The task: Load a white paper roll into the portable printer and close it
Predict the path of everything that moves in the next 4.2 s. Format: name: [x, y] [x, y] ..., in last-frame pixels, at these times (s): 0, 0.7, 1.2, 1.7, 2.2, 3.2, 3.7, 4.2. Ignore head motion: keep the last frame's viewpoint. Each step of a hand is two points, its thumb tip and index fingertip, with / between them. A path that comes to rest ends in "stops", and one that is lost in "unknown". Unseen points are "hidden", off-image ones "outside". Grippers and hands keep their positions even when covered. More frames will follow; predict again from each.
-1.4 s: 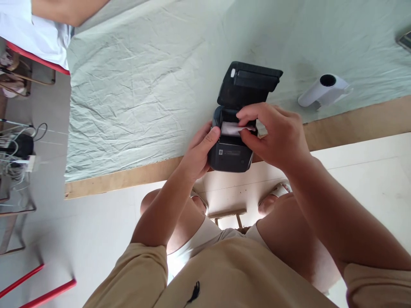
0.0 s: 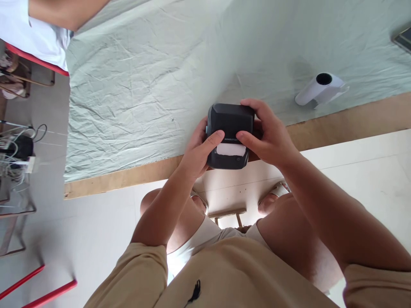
right hand: [234, 137]/[235, 108] [235, 137]/[233, 108] [235, 139]/[235, 111] [236, 143]/[233, 112] [236, 138]/[238, 111] [239, 135]/[235, 111] [239, 157]/[233, 112] unknown

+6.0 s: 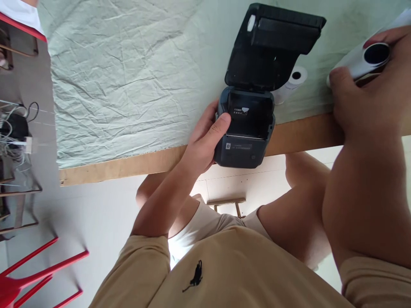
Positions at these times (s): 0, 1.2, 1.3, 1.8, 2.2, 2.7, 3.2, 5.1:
thin white paper roll with wide core: hidden hidden [377, 74] [253, 119] [248, 125] hidden hidden hidden
left hand: [228, 102]/[239, 103] [232, 101]/[239, 102] [232, 102]/[239, 102] [232, 111]/[239, 105] [245, 143]/[237, 104] [242, 145]/[235, 109] [234, 118]/[240, 107] [225, 100]/[234, 109]

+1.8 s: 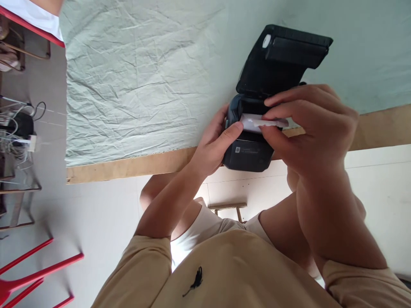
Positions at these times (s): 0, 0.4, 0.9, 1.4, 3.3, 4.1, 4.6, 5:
white paper roll with small core: [299, 91] [299, 91] [299, 91] [299, 91] [299, 91] [299, 91] [329, 83] [264, 108]
thin white paper roll with wide core: [260, 123] [256, 130] hidden hidden hidden [345, 79] stops
left hand: [244, 115]/[248, 110] [254, 145]/[245, 109] [252, 147]/[244, 113] [246, 121]/[248, 111] [236, 104]/[243, 114] [235, 107]/[244, 114] [239, 107]/[244, 112] [241, 106]/[242, 110]
right hand: [266, 121]/[262, 128] [300, 115]/[306, 91] [269, 126]/[299, 139] [256, 131]/[290, 135] unknown

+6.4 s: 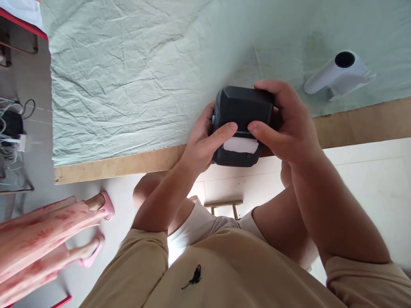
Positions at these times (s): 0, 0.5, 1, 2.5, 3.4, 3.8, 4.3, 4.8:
black portable printer: [243, 125] [241, 122] hidden [236, 123] [239, 124] [237, 126] [234, 125] [239, 122]
thin white paper roll with wide core: [331, 73] [331, 73] [331, 73] [331, 73] [364, 51] [244, 110] [231, 121] [240, 128]
left hand: [233, 121]/[236, 109] [204, 91]/[233, 100] unknown
right hand: [245, 130]/[249, 92] [257, 131]/[256, 85] [281, 107]/[292, 97] [304, 92]/[320, 68] [280, 91]/[285, 66] [249, 111]/[244, 114] [236, 137]/[238, 140] [236, 128]/[245, 124]

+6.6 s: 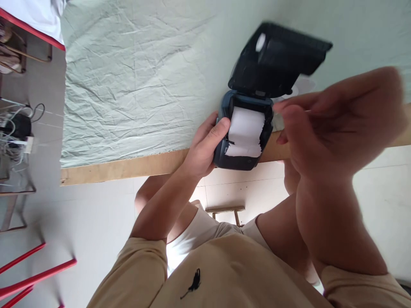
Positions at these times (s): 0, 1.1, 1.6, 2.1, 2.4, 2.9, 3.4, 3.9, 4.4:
white paper roll with small core: [299, 87] [299, 87] [299, 87] [284, 97] [293, 94] [250, 113] [243, 131] hidden hidden
thin white paper roll with wide core: [247, 124] [383, 70] [347, 76] stops
left hand: [221, 107]/[236, 128] [225, 105]/[238, 122] [225, 104]/[237, 121] [226, 104]/[238, 119] [223, 104]/[238, 120] [231, 106]/[236, 116] [247, 128]/[232, 108] [256, 148]/[234, 105] [239, 111]/[232, 114]
right hand: [276, 105]/[300, 121] [332, 75]/[362, 69] [318, 99]/[347, 55] [269, 114]/[286, 88] [281, 105]/[293, 72] [255, 116]/[249, 118] [268, 131]/[267, 123] [257, 135]/[256, 95] [245, 133]/[251, 95]

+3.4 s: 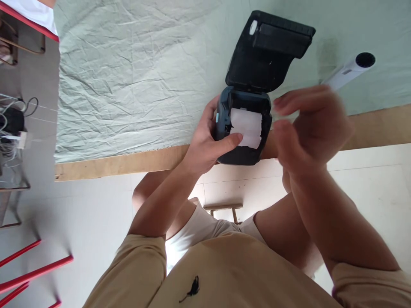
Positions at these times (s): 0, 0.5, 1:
left hand: [248, 122]/[233, 103] [258, 143]/[235, 100] [241, 104]/[232, 109]
right hand: [270, 126]/[269, 117] [258, 131]/[258, 89] [246, 129]/[253, 89]

